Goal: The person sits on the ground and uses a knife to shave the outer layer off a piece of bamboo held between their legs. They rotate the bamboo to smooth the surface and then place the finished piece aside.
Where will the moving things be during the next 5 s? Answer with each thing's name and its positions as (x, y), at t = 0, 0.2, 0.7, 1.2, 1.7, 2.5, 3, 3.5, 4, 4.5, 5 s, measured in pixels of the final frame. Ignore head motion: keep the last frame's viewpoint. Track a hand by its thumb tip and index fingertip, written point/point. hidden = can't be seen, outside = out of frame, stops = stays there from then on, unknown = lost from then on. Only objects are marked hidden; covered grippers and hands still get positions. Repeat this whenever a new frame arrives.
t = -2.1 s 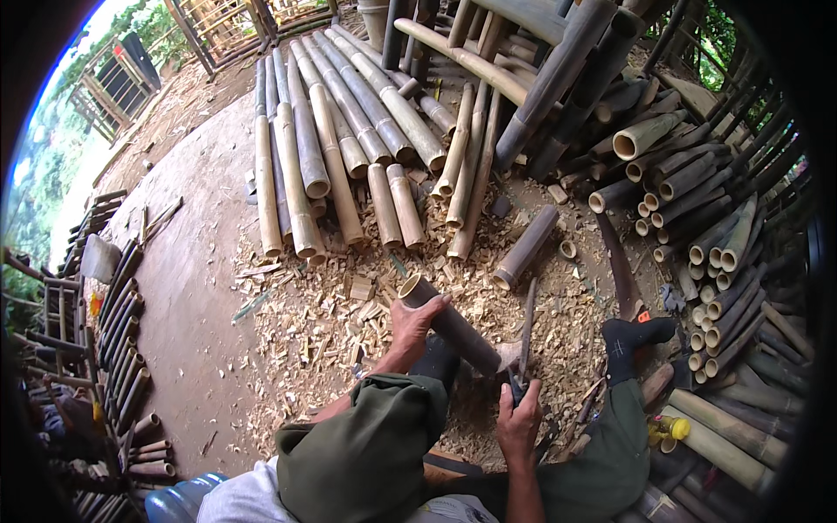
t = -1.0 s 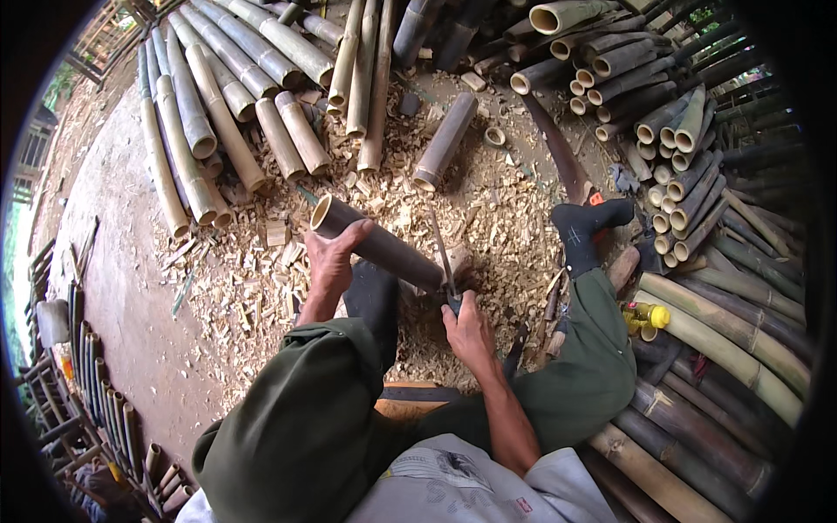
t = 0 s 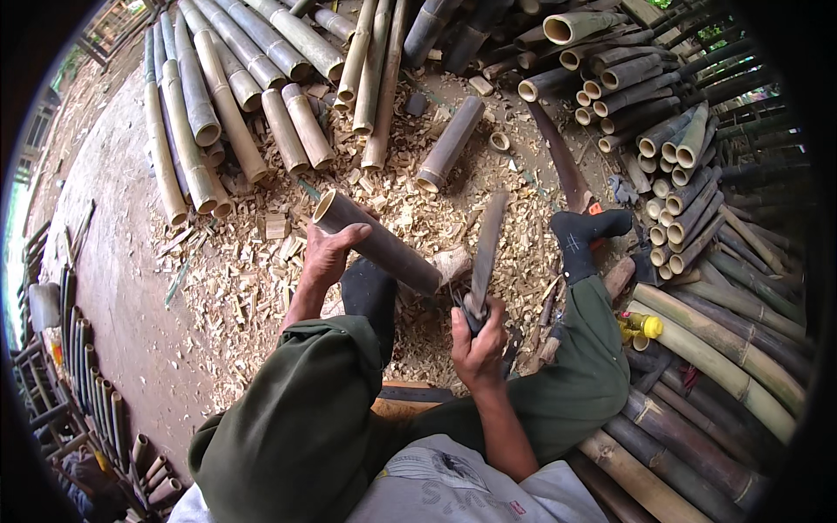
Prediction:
long knife with black handle: (483, 265) (448, 264) (447, 257) (462, 239) (482, 236) (457, 241) (471, 235) (498, 254) (458, 288) (451, 284) (448, 261)
left hand: (369, 229)/(360, 206) (371, 235)/(364, 208) (362, 223)/(353, 212) (368, 222)/(349, 213) (361, 229)/(355, 210) (362, 224)/(349, 213) (364, 233)/(357, 219) (360, 232)/(353, 208) (359, 250)/(358, 217) (367, 221)/(358, 215) (367, 224)/(359, 216)

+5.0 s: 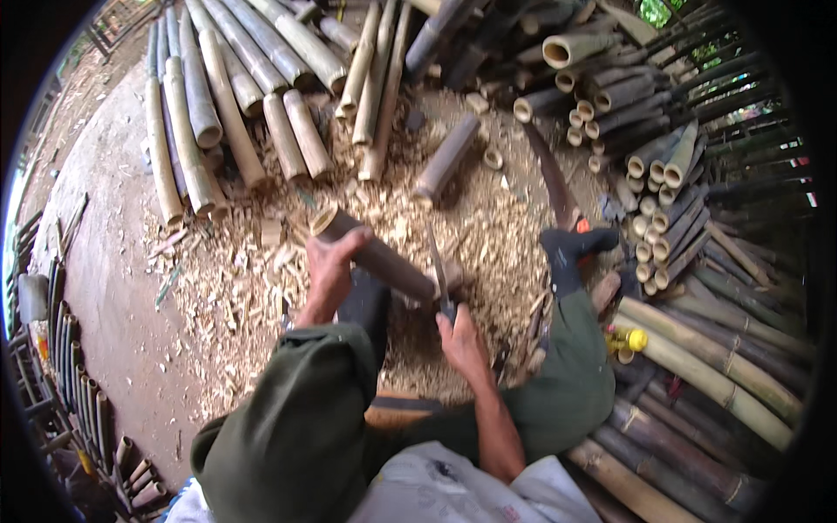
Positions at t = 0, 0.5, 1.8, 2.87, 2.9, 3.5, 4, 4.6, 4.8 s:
short dark bamboo tube: (374, 255) (365, 252) (371, 255) (375, 256) (376, 255) (379, 258) (373, 260) (366, 200) (373, 201)
long knife with black handle: (439, 272) (434, 268) (438, 265) (485, 256) (486, 269) (440, 278) (442, 275) (465, 284) (469, 292)
left hand: (362, 233)/(354, 225) (357, 221)/(344, 216) (365, 236)/(353, 221) (363, 236)/(353, 231) (365, 238)/(355, 232) (356, 244)/(345, 231) (343, 240)/(334, 241) (366, 220)/(384, 187) (375, 211)/(386, 186)
right hand: (439, 313)/(455, 315) (440, 312)/(456, 307) (442, 312)/(458, 309) (457, 317)/(471, 310) (452, 318)/(465, 314) (443, 321)/(457, 320) (437, 319)/(450, 318) (449, 324)/(454, 318) (453, 326)/(460, 322)

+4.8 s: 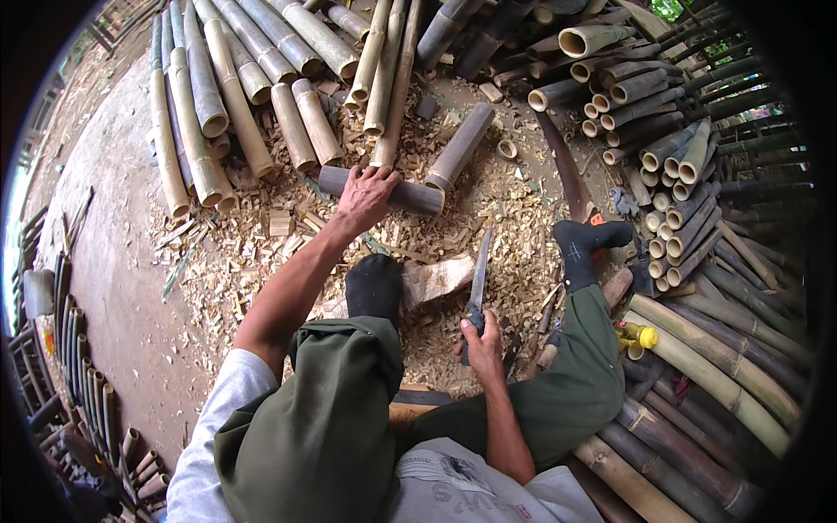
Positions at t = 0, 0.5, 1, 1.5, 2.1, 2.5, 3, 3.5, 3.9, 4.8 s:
short dark bamboo tube: (382, 191) (394, 218) (377, 254) (383, 250) (384, 247) (388, 247) (385, 244) (384, 249) (386, 250) (396, 251)
long knife with black handle: (479, 285) (488, 278) (454, 266) (467, 278) (452, 274) (450, 274) (459, 262) (477, 256) (489, 253) (493, 248)
left hand: (384, 201)/(395, 176) (388, 193)/(378, 186) (365, 223)/(353, 225) (375, 229)/(366, 221) (375, 225)/(366, 219) (383, 220)/(367, 215) (382, 223)/(371, 217) (383, 229)/(374, 220) (381, 237)/(370, 222) (377, 221)/(369, 213)
right hand: (463, 319)/(470, 315) (465, 317)/(469, 315) (448, 314)/(466, 306) (444, 314)/(462, 313) (450, 316)/(466, 312) (449, 312)/(464, 309) (453, 316)/(471, 313) (457, 315)/(478, 310) (462, 315)/(483, 305) (472, 309)/(487, 305)

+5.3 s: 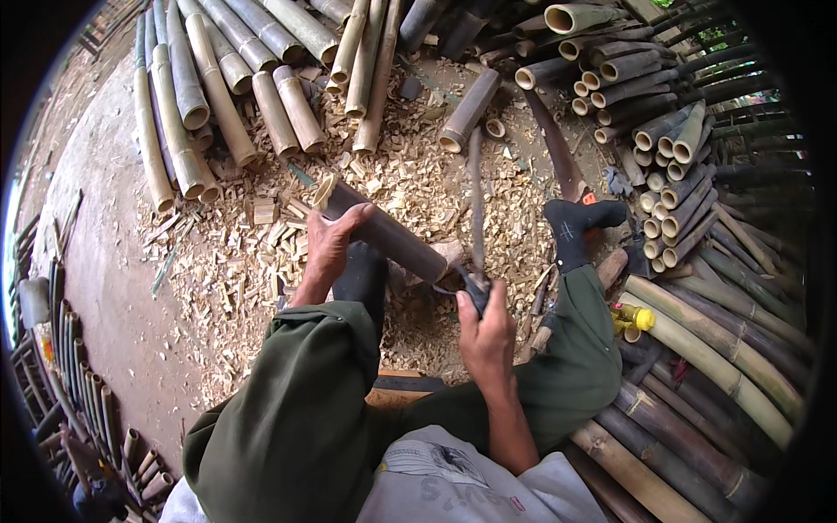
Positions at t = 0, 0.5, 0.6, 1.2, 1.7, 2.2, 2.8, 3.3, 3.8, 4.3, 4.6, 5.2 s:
short dark bamboo tube: (381, 230) (370, 232) (371, 234) (376, 230) (371, 239) (361, 246) (362, 240) (363, 243) (369, 241) stops
long knife with black handle: (477, 229) (467, 239) (484, 261) (445, 250) (444, 251) (432, 269) (452, 228) (455, 228) (484, 242) (480, 254) (450, 231) (473, 273)
left hand: (367, 208)/(355, 205) (356, 209)/(336, 198) (359, 212)/(338, 202) (363, 215)/(347, 206) (359, 232)/(341, 206) (326, 227)/(319, 211) (336, 219)/(321, 210) (344, 229)/(332, 216) (356, 234)/(345, 214) (353, 220)/(337, 204) (351, 224)/(335, 205) (353, 235)/(331, 213)
right hand: (462, 297)/(481, 290) (450, 300)/(468, 292) (441, 297)/(458, 292) (440, 290)/(457, 290) (443, 288)/(461, 285) (427, 302)/(446, 294) (451, 294)/(467, 274) (449, 295)/(467, 292) (452, 301)/(468, 292) (446, 303)/(462, 295) (445, 299)/(465, 291) (444, 309)/(461, 304)

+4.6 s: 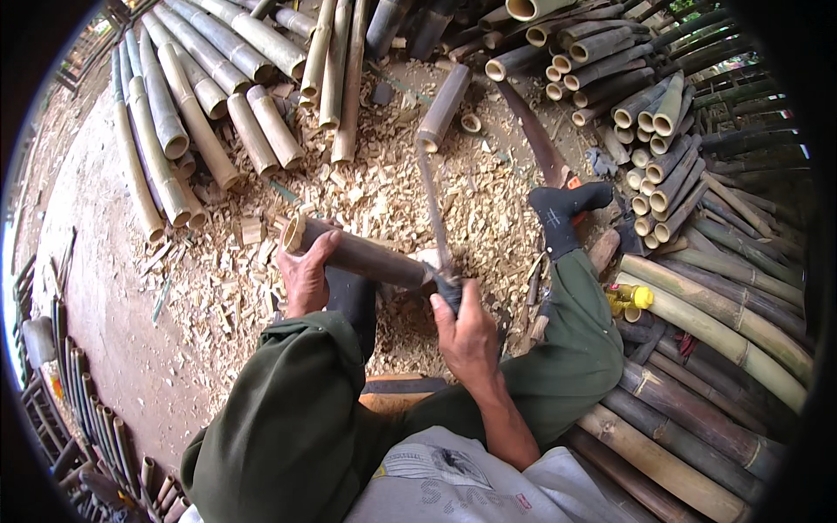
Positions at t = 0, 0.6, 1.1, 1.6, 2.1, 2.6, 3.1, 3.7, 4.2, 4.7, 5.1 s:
short dark bamboo tube: (356, 252) (362, 256) (368, 254) (371, 258) (367, 254) (367, 261) (371, 260) (407, 186) (408, 92) stops
short brown bamboo tube: (443, 106) (443, 106) (443, 106) (443, 106) (443, 106) (443, 106) (443, 106) (443, 106) (443, 106) (454, 100) (425, 123)
long knife with black handle: (438, 233) (466, 272) (440, 289) (436, 267) (442, 262) (438, 249) (451, 243) (488, 268) stops
left hand: (340, 234)/(324, 218) (343, 245)/(321, 226) (353, 242)/(334, 223) (356, 254)/(332, 227) (356, 251)/(330, 225) (359, 272)/(346, 227) (365, 279)/(353, 234) (412, 215)/(382, 184) (440, 154)/(418, 134) (429, 133)/(405, 122) (365, 118)/(361, 112)
right hand: (439, 300)/(458, 290) (440, 310)/(456, 304) (442, 306)/(459, 303) (438, 301)/(454, 302) (441, 304)/(456, 302) (438, 299)/(455, 296) (444, 297)/(457, 296) (464, 295)/(471, 301) (463, 294)/(465, 302) (457, 291)/(459, 299) (461, 296)/(468, 305)

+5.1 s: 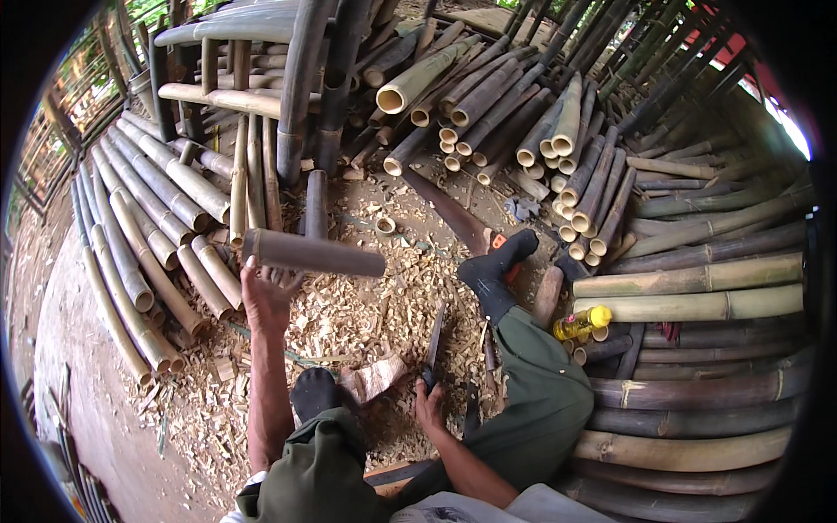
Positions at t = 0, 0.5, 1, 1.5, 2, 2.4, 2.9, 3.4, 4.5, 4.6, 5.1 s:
short brown bamboo tube: (314, 254) (304, 346) (302, 371) (302, 374) (298, 375) (301, 374) (296, 369) (293, 362) (294, 365) (292, 367) (288, 368)
long knife with black handle: (433, 346) (415, 339) (379, 365) (376, 356) (385, 361) (394, 371) (387, 329) (386, 340) (362, 355) (363, 341) (376, 331)
left hand: (269, 262)/(269, 252) (284, 329)/(274, 324) (275, 350)/(269, 349) (282, 356)/(279, 352) (284, 360)/(280, 350) (290, 364)/(281, 355) (262, 350)/(255, 346) (271, 344)/(258, 338) (297, 356)/(280, 340) (290, 357)/(275, 343) (288, 356)/(277, 341)
right hand: (419, 380)/(429, 384) (406, 379)/(424, 367) (389, 405)/(401, 391) (386, 400)/(400, 390) (381, 404)/(396, 398) (383, 411)/(400, 400) (376, 365)/(391, 360) (383, 392)/(395, 371) (376, 390)/(392, 385) stops

